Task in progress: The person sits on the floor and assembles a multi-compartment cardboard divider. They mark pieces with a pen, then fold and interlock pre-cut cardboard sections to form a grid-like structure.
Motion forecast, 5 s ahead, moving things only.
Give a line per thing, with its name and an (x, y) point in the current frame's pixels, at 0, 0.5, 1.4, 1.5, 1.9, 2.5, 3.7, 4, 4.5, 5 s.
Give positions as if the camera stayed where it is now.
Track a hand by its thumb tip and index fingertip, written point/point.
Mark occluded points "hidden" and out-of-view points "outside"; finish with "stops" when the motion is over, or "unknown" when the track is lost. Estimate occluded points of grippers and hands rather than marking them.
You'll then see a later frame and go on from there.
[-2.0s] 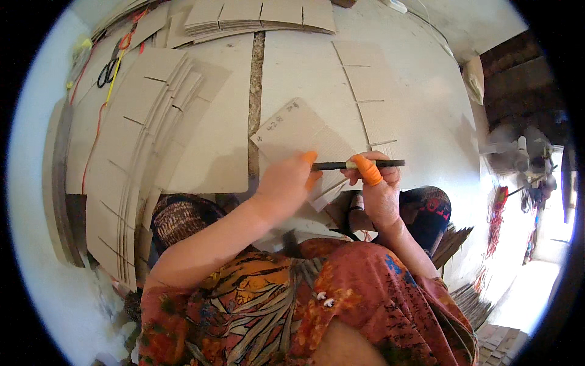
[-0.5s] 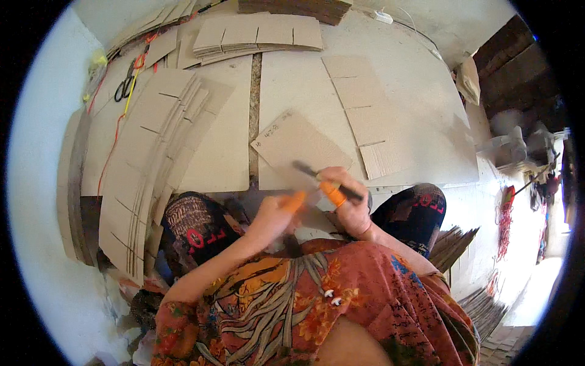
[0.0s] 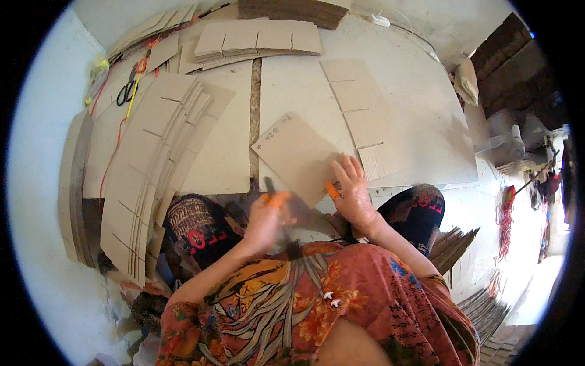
black marker pen with a pale band: (272, 197) (275, 200) (95, 149) (100, 148) (203, 125) (290, 115) (328, 130) (318, 147) (323, 160) (370, 127)
cardboard note card with a line of writing: (297, 156) (291, 159) (91, 131) (95, 141) (108, 128) stops
cardboard note card with a bold heading: (163, 51) (163, 51) (163, 51) (163, 51) (163, 51) (163, 51) (274, 123) (306, 127) stops
left hand: (281, 191)/(287, 198) (291, 196)/(286, 198) (95, 148)/(90, 147) (101, 142)/(97, 144) (204, 101)/(215, 100) (198, 83)/(202, 85) (259, 177)/(261, 162) (282, 180)/(270, 149) (295, 184)/(293, 175) (288, 182)/(283, 174)
right hand: (331, 186)/(333, 164) (324, 191)/(328, 173) (341, 162)/(343, 153) (342, 162)/(343, 152) (269, 151)/(265, 135) (304, 123)/(295, 114) (343, 132)/(336, 129) (324, 146)/(321, 145) (321, 154)/(317, 162) (378, 122)/(366, 122)

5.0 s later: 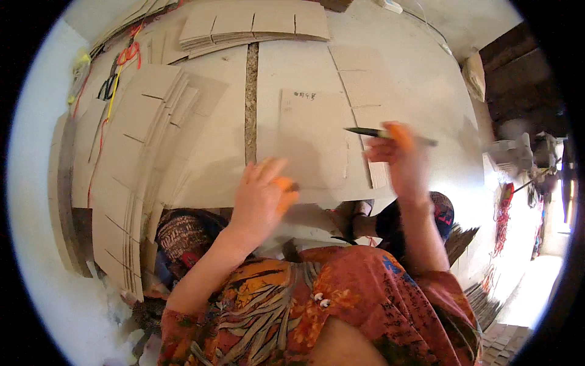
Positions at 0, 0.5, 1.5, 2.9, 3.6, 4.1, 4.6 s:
black marker pen with a pale band: (389, 135) (324, 143) (321, 148) (341, 170) (319, 181) (363, 165) (331, 186)
cardboard note card with a bold heading: (313, 135) (313, 135) (313, 135) (313, 135) (313, 135) (313, 135) (300, 146)
left hand: (292, 194)/(286, 185) (312, 214)/(307, 203) (312, 214)/(306, 202) (285, 179)/(283, 166) (280, 198)/(286, 184) (300, 184)/(288, 160) (292, 170)/(289, 166)
right hand: (400, 131)/(385, 129) (312, 141)/(310, 132) (313, 146)/(310, 137) (314, 173)/(315, 168) (304, 179)/(299, 184) (361, 157)/(353, 155) (317, 190)/(318, 178)

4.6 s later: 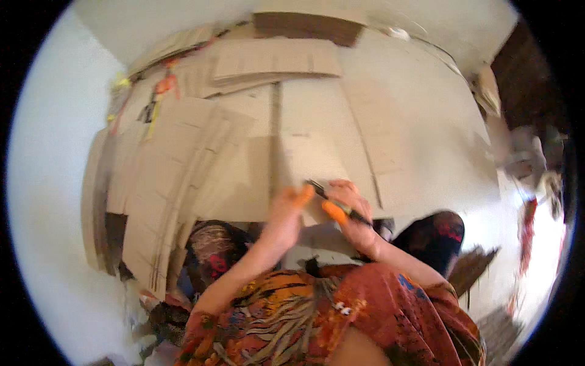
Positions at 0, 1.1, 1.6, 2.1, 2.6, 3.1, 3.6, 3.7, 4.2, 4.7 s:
black marker pen with a pale band: (339, 203) (242, 142) (283, 137) (225, 117) (164, 92) (184, 81) stops
cardboard note card with a line of writing: (128, 151) (128, 151) (128, 151) (128, 151) (128, 151) (127, 148) (138, 122) (140, 114) (140, 121) (140, 121)
cardboard note card with a bold heading: (314, 169) (246, 106) (181, 54) (178, 78) stops
short three-slot cardboard strip: (379, 135) (379, 135) (379, 135) (379, 135) (379, 135) (379, 135) (379, 135) (379, 135) (379, 135) (387, 145)
left hand: (308, 190)/(306, 188) (226, 124)/(226, 122) (175, 79)/(166, 73) (240, 125)/(242, 133) (170, 94)/(171, 93) (140, 120)/(134, 124) (134, 132)/(129, 136) (149, 116)/(142, 116) (308, 81)/(302, 59) (381, 223)/(398, 202)
right hand: (328, 207)/(328, 196) (258, 162)/(255, 163) (289, 159)/(286, 156) (260, 158)/(259, 146) (282, 160)/(277, 153) (279, 160)/(274, 154) (278, 160)/(274, 153) (280, 160)/(277, 154) (350, 185)/(354, 170) (413, 222)/(410, 217)

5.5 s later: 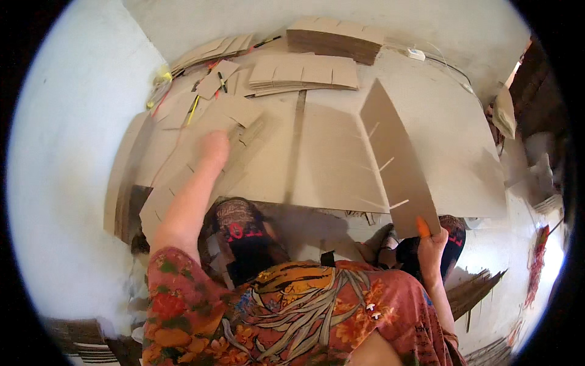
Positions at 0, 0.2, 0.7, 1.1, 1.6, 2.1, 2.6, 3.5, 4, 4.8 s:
short three-slot cardboard strip: (398, 160) (375, 138) (364, 137) (376, 149) (348, 153) (339, 140) (351, 141) (367, 156) (365, 147) (438, 129)
long slotted cardboard strip: (197, 160) (206, 160) (326, 232) (324, 237) (328, 228) (331, 234) (327, 246) (333, 242) (337, 245) (396, 205)
long slotted cardboard strip: hidden hidden (204, 161) (204, 161) (204, 161) (205, 158) (224, 175) (319, 212) (316, 208) (383, 177)
long slotted cardboard strip: hidden hidden hidden hidden hidden hidden hidden (209, 154) (250, 177) (369, 155)
left hand: (228, 140)/(219, 138) (248, 134)/(244, 135) (359, 195)/(353, 193) (358, 201)/(357, 195) (241, 167)/(216, 148) (258, 135)/(243, 127) (263, 120)/(260, 122) (249, 139)/(239, 136) (307, 125)/(291, 129) (328, 93)/(334, 74)
right hand: (420, 221)/(417, 221) (416, 212)/(415, 208) (413, 195)/(409, 188) (418, 196)/(414, 190) (398, 196)/(415, 162) (392, 181)/(386, 163) (405, 200)/(396, 164) (407, 194)/(394, 165) (406, 197)/(397, 166) (458, 161)/(452, 138)

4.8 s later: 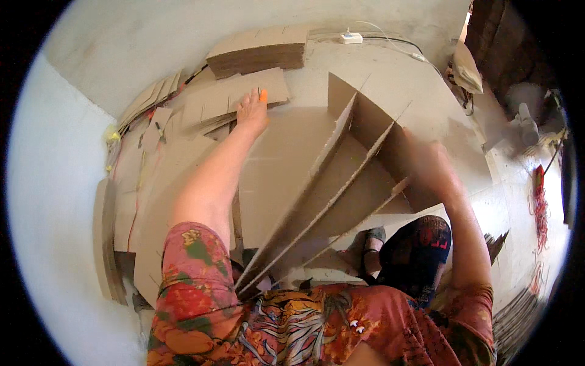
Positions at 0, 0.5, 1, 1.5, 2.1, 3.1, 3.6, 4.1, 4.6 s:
short three-slot cardboard strip: (382, 131) (385, 119) (406, 121) (469, 177) (469, 177) (469, 177) (469, 177) (456, 166) (430, 145)
long slotted cardboard strip: (352, 227) (357, 221) (360, 224) (362, 249) (362, 249) (362, 249) (362, 249) (366, 257) (363, 255)
long slotted cardboard strip: (329, 201) (335, 188) (339, 204) (382, 249) (382, 249) (382, 249) (382, 249) (382, 249) (349, 232)
long slotted cardboard strip: (306, 183) (312, 172) (316, 180) (273, 258) (314, 187) (317, 213) (308, 188) (317, 192) (313, 184)
short three-slot cardboard strip: (233, 94) (234, 104) (231, 120) (399, 134) (453, 128) (409, 151) (423, 171) (427, 178) (402, 178)
left hand: (262, 115)/(263, 92) (257, 120)/(263, 101) (249, 134)/(257, 127) (362, 189)/(388, 170) (270, 190)/(269, 185) (360, 176)/(350, 157) (348, 166)/(341, 165) (339, 141)/(325, 132) (322, 145)/(307, 149)
right hand: (419, 154)/(406, 129) (430, 147)/(414, 121) (434, 124)/(432, 101) (436, 157)/(430, 136) (484, 166)/(480, 156) (441, 191)/(440, 181) (448, 209)/(447, 200) (442, 215)/(456, 187) (445, 209)/(435, 180)

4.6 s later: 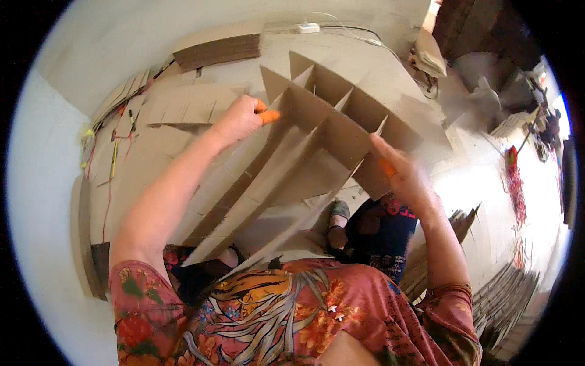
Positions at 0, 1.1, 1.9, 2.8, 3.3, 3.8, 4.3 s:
short three-slot cardboard strip: (356, 97) (348, 75) (348, 75) (348, 75) (356, 80) (359, 69) (359, 67)
long slotted cardboard strip: (311, 212) (294, 188) (294, 188) (294, 188) (314, 190) (328, 174) (325, 163)
long slotted cardboard strip: (279, 174) (245, 170) (245, 170) (269, 166) (280, 147) (286, 143) (285, 139)
long slotted cardboard strip: (256, 146) (218, 140) (218, 140) (218, 140) (218, 140) (245, 123) (246, 116)
short three-slot cardboard strip: (329, 125) (324, 97) (324, 97) (324, 97) (333, 101) (335, 88) (334, 84)
short three-slot cardboard strip: (192, 104) (260, 80) (304, 97) (306, 108) (306, 116) (320, 112) (318, 109)
short three-slot cardboard strip: hidden (170, 114) (170, 114) (170, 114) (170, 114) (170, 114) (156, 119)
left hand: (269, 117)/(255, 122) (267, 127)/(283, 106) (233, 68)/(233, 66) (272, 148)/(266, 136) (300, 175)/(294, 172) (200, 123)/(192, 110) (196, 109)/(195, 108)
right hand: (393, 165)/(375, 136) (340, 93)/(327, 89) (369, 153)/(366, 145) (372, 145)/(365, 120) (371, 152)/(357, 127) (380, 145)/(369, 123) (372, 130)/(373, 106)

